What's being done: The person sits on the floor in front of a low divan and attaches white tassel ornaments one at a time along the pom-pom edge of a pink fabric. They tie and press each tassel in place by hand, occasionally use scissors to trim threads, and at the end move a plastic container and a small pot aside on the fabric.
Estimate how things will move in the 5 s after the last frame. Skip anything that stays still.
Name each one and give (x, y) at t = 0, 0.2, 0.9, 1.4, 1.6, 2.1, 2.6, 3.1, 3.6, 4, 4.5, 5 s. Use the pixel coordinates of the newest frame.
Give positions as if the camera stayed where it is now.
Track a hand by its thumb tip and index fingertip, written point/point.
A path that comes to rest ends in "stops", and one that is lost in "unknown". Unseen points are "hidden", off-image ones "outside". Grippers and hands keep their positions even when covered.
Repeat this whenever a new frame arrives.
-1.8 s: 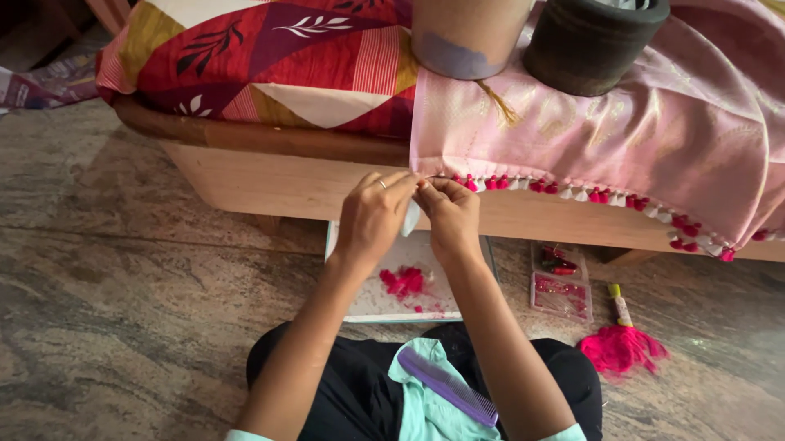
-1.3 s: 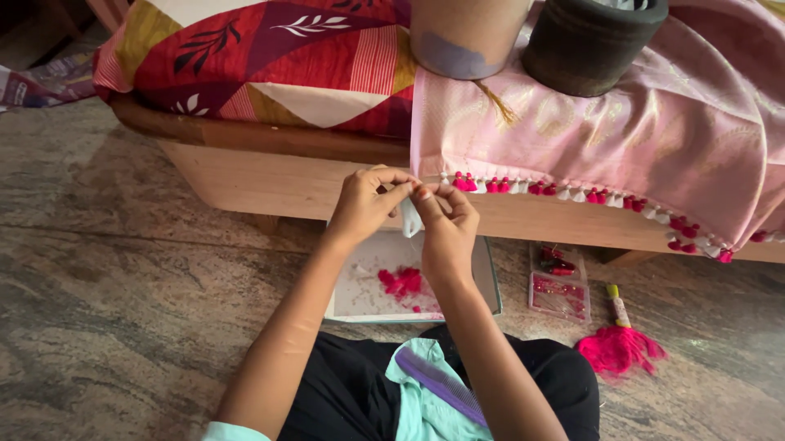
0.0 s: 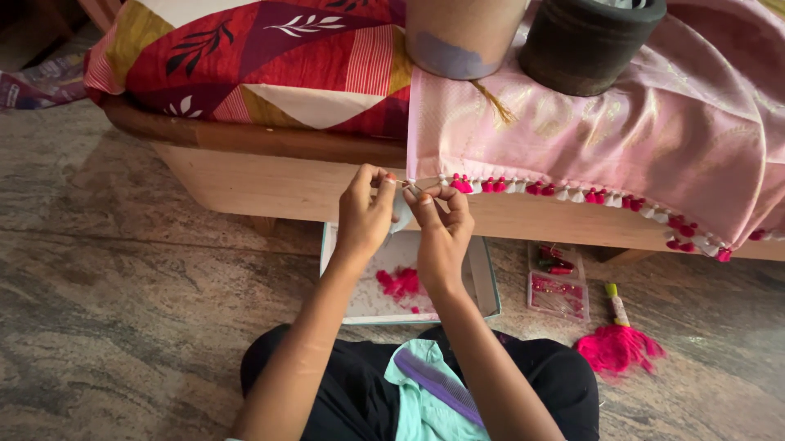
white tassel thread bundle: (401, 212) (403, 217) (409, 209) (401, 209) (407, 211) (407, 204) (403, 220) (400, 199) (391, 203) (392, 199) (392, 205) (392, 215)
large black-handled scissors: hidden hidden hidden hidden hidden hidden hidden hidden hidden (482, 366) (451, 275) (453, 264)
left hand: (393, 177)/(391, 183) (413, 183)/(413, 183) (406, 178)/(401, 172) (406, 177)/(403, 180) (409, 180)/(406, 179) (403, 166)/(419, 181) (406, 163)/(399, 193) (400, 192)/(390, 167) (377, 177)/(374, 183) (374, 184)/(376, 191) (376, 191)/(379, 195) (378, 189)/(380, 196)
right hand: (422, 195)/(426, 194) (419, 198)/(420, 198) (420, 180)/(416, 167) (414, 191)/(415, 184) (429, 189)/(432, 187) (441, 177)/(442, 177) (423, 182)/(427, 184) (453, 351)/(452, 347) outside (475, 393)/(487, 386) (479, 315)/(475, 326) (475, 306)/(480, 319)

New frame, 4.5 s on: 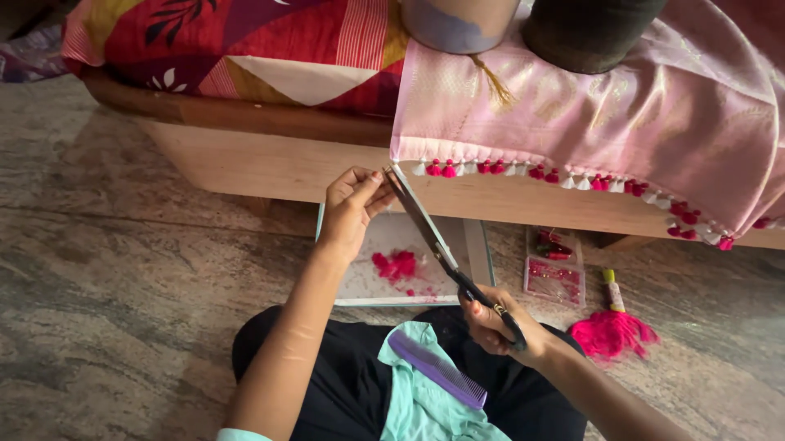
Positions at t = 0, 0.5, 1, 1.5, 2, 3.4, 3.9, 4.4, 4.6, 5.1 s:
white tassel thread bundle: (392, 190) (391, 201) (394, 183) (399, 197) (400, 199) (399, 213) (394, 219) (375, 234) (396, 240) (397, 274)
large black-handled scissors: (451, 263) (454, 252) (478, 263) (502, 262) (505, 235) (484, 211) (484, 217) hidden hidden hidden
left hand: (375, 176)/(378, 180) (377, 174)/(380, 181) (386, 171)/(386, 161) (397, 168)/(405, 172) (402, 170)/(413, 174) (403, 190)/(412, 198) (396, 193)/(404, 197) (374, 212)/(386, 213) (393, 216)/(403, 216) (378, 222)/(386, 225)
right hand: (480, 304)/(475, 315) (476, 294)/(481, 308) (503, 311)/(506, 318) (523, 307)/(529, 319) (530, 292)/(565, 282) (515, 261)/(540, 238) (512, 263)/(533, 242) outside (471, 433)/(474, 418) (417, 301)/(417, 307)

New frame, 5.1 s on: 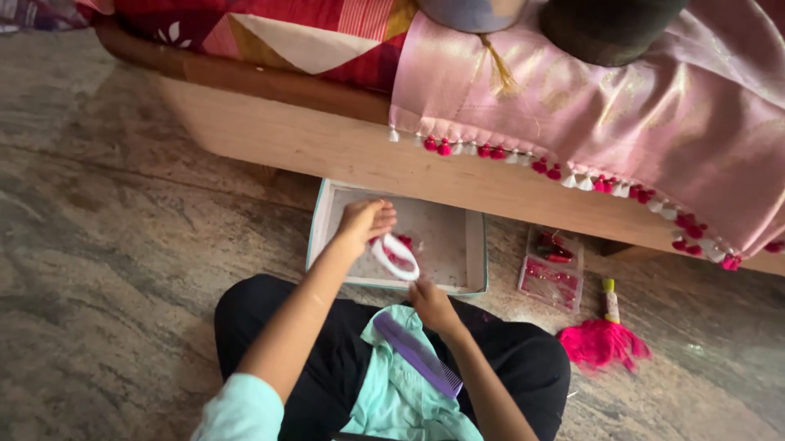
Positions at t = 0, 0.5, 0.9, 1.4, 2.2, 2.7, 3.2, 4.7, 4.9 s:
white tassel thread bundle: (395, 257) (433, 318) (426, 341) (420, 274) (406, 199) (405, 193) (402, 195) (398, 197) (412, 169)
left hand: (381, 202)/(388, 206) (367, 179)/(352, 180) (379, 135)/(391, 136) (398, 151)/(399, 152) (394, 148)/(395, 154) (395, 146)/(399, 151) (408, 138)/(407, 145) stops
right hand: (412, 286)/(412, 292) (451, 332)/(454, 340) (442, 347)/(438, 341) (426, 254)/(420, 246) (412, 166)/(408, 163) (411, 166)/(409, 160) (413, 167)/(412, 158) (417, 166)/(442, 147) (429, 147)/(448, 118)

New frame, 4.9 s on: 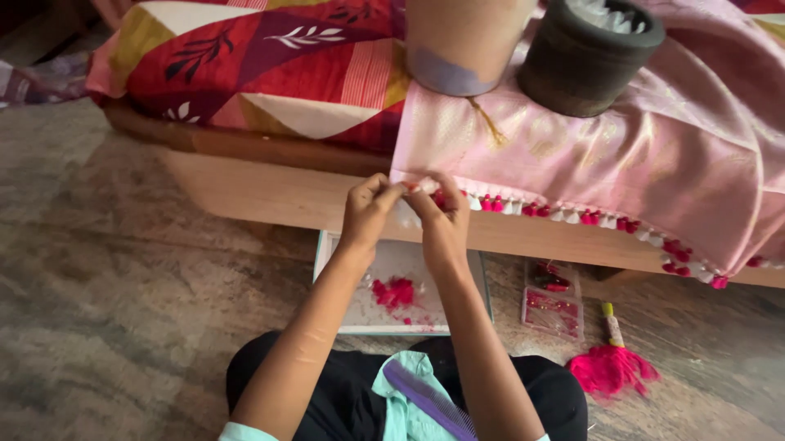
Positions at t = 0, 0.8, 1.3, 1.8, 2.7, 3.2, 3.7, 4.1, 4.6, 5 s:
white tassel thread bundle: (406, 214) (396, 239) (420, 229) (420, 230) (417, 229) (410, 218) (413, 201) (413, 188) stops
left hand: (402, 185)/(402, 196) (409, 171)/(413, 191) (418, 213)/(430, 203) (421, 198)/(428, 198) (420, 193)/(426, 193) (402, 193)/(420, 191) (400, 186)/(424, 188) (402, 189)/(410, 178) (395, 197)/(380, 172) (401, 206)/(393, 173)
right hand: (420, 194)/(435, 167) (402, 208)/(403, 199) (441, 194)/(442, 187) (436, 179)/(437, 172) (435, 176)/(435, 173) (436, 166)/(434, 157) (448, 122)/(447, 111) (449, 120)/(450, 108) (447, 122)/(449, 117) (448, 121)/(450, 118)

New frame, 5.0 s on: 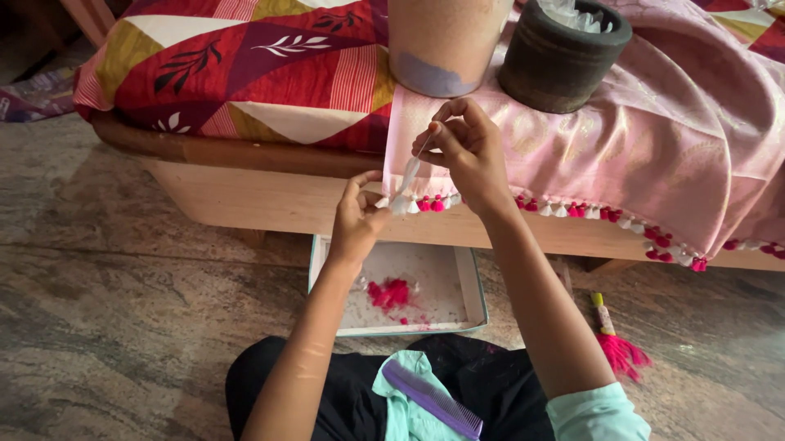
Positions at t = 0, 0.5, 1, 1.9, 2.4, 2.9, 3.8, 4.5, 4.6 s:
white tassel thread bundle: (404, 190) (404, 196) (406, 196) (403, 222) (407, 219) (414, 212) stops
purple comb: (430, 398) (430, 398) (430, 398) (430, 398) (430, 398) (430, 398) (439, 392) (432, 330) (443, 334)
left hand: (391, 208)/(382, 177) (386, 185)/(409, 188) (409, 198)/(416, 194) (400, 209)/(382, 208) (399, 208)/(386, 209) (397, 189)/(410, 190) (416, 195)/(425, 197) stops
right hand: (435, 124)/(436, 120) (432, 123)/(434, 118) (441, 126)/(441, 121) (392, 301)/(377, 285) (419, 200)/(410, 200) (411, 213)/(410, 212) (432, 400)/(427, 379) (445, 343)/(439, 331) (451, 341)/(450, 327)

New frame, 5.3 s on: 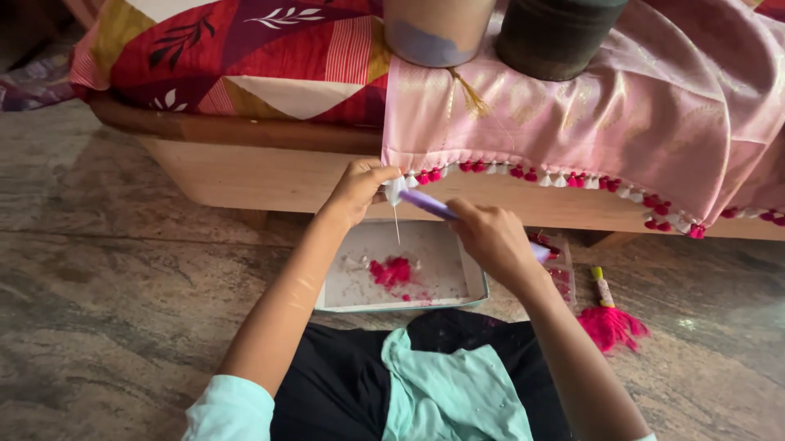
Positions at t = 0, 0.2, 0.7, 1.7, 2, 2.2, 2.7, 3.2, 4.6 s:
purple comb: (472, 224) (461, 194) (462, 201) (479, 215) (482, 215) (478, 218) (450, 294) (415, 390) (415, 390)
left hand: (396, 169)/(402, 174) (393, 171)/(396, 178) (395, 171)/(402, 176) (404, 173)/(412, 176) (405, 173)/(414, 177) (405, 174)/(414, 181) (407, 179)/(413, 186) (407, 200)/(408, 202) (402, 206)/(403, 202)
right hand: (451, 223)/(454, 209) (442, 206)/(424, 193) (453, 209)/(434, 198) (440, 193)/(443, 206) (442, 200)/(449, 208) (441, 207)/(443, 213) (435, 281)/(429, 284) (418, 255)/(416, 247) (425, 201)/(419, 193)

